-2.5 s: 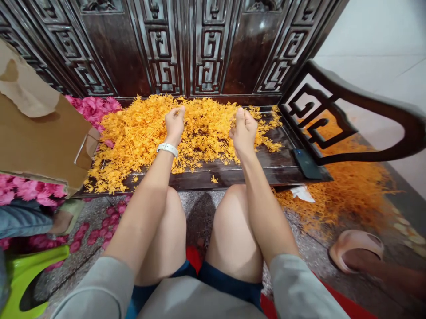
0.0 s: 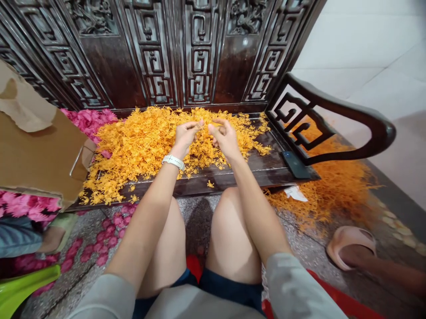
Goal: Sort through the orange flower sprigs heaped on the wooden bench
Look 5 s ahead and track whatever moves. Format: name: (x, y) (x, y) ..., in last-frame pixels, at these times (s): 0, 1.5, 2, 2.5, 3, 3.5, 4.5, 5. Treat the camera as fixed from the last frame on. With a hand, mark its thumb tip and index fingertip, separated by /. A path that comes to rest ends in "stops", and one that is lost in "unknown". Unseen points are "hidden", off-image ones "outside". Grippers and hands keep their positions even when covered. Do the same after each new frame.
orange flower sprig: (202, 125) (190, 128) (201, 133) (211, 137) (207, 141) (198, 130) (209, 128) (178, 125)
left hand: (205, 121)/(202, 126) (191, 124)/(190, 126) unknown
right hand: (209, 122)/(213, 122) (208, 138)/(211, 141) (227, 132)/(228, 135) (214, 132)/(216, 140) (223, 128)/(221, 135) (207, 143)/(215, 145) (204, 135)/(209, 133) (194, 177)/(199, 187)

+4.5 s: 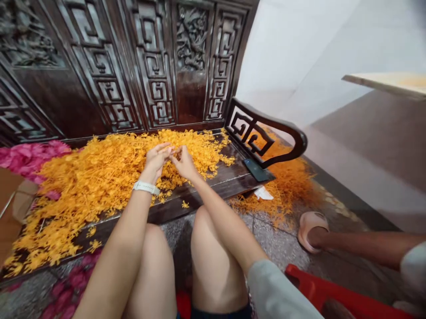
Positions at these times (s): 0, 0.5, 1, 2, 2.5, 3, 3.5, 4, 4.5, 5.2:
orange flower sprig: (171, 152) (140, 153) (165, 155) (199, 134) (170, 134) (169, 146) (175, 156) (176, 155) (172, 157) (162, 151)
left hand: (172, 152)/(168, 148) (145, 148)/(138, 147) (162, 155)/(161, 151) (135, 156)/(123, 152) (178, 141)/(177, 152) (171, 141)/(167, 149) (176, 153)/(171, 158) (180, 155)/(179, 159) (170, 154)/(167, 154) (166, 145)/(165, 154)
right hand: (168, 159)/(173, 157) (154, 210)/(164, 217) (175, 141)/(169, 153) (201, 134)/(196, 142) (171, 146)/(168, 144) (166, 152)/(176, 147) (170, 150)/(174, 154) (177, 150)/(176, 156) (179, 141)/(178, 157) (195, 142)/(190, 139)

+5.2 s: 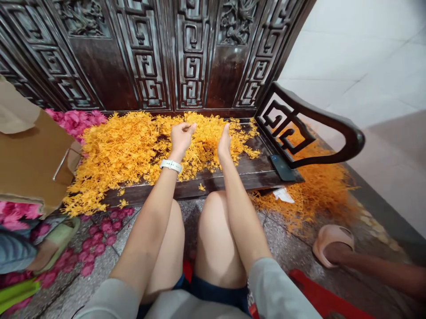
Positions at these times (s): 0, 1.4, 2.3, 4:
orange flower sprig: (191, 129) (190, 131) (167, 129) (193, 138)
left hand: (196, 124)/(194, 133) (193, 121)/(195, 125) (172, 127)/(167, 118) unknown
right hand: (227, 124)/(220, 122) (197, 131)/(192, 141) (219, 131)/(218, 134) (199, 143)/(198, 149)

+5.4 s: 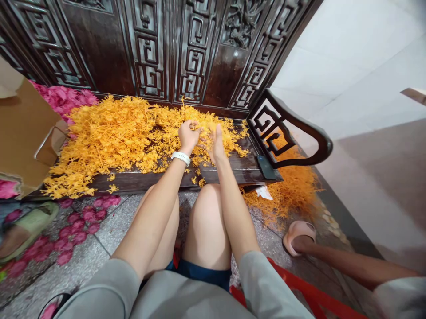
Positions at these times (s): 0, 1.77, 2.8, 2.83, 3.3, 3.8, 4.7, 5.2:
orange flower sprig: (190, 121) (180, 122) (185, 111) (185, 112) (187, 123) (183, 120) (177, 114) (165, 112)
left hand: (202, 128)/(199, 126) (180, 106)/(183, 116) (196, 111)/(195, 120) (196, 112)/(195, 121) (180, 110)/(185, 119) unknown
right hand: (218, 123)/(203, 128) (214, 126)/(212, 132) unknown

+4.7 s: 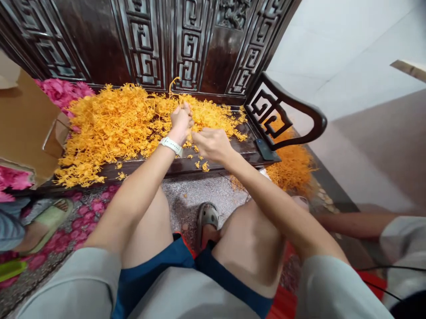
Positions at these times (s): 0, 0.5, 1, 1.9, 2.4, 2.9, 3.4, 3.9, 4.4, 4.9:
orange flower sprig: (179, 99) (168, 97) (208, 135) (178, 110) (200, 153) (203, 163) (208, 157) (212, 152) (222, 159) (184, 151)
left hand: (184, 97)/(184, 105) (167, 91)/(176, 100) (214, 120)/(211, 124) (180, 104)/(176, 99) (213, 129)/(206, 130) (224, 136)/(213, 146) (221, 127)/(211, 139) (221, 128)/(212, 144) (229, 145)/(220, 157) (209, 126)/(201, 137)
right hand: (193, 140)/(189, 144) (206, 133)/(212, 125) unknown

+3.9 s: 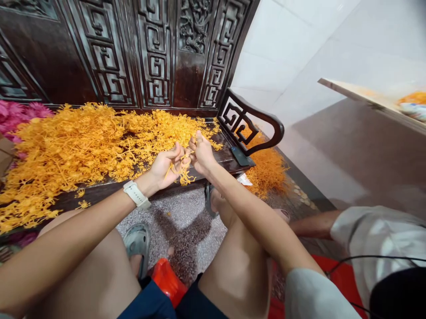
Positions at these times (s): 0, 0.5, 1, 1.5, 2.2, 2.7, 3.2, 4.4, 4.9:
orange flower sprig: (181, 166) (193, 172) (150, 169) (169, 181) (143, 152) (153, 156) (168, 149) (187, 169) (293, 162)
left hand: (186, 142)/(178, 159) (195, 158)/(187, 171) (174, 141)/(167, 152) (187, 167)/(181, 174) (169, 140)/(164, 150) (167, 144)/(166, 154) (163, 150)/(167, 143) (187, 158)/(182, 150) (183, 168)/(187, 151)
right hand: (198, 125)/(193, 141) (199, 124)/(200, 138) (197, 142)/(197, 148) (187, 140)/(192, 145) (188, 162)/(191, 165) (176, 155)/(174, 155) (163, 216)/(166, 210) (168, 176)/(171, 170) (274, 161)/(276, 171)

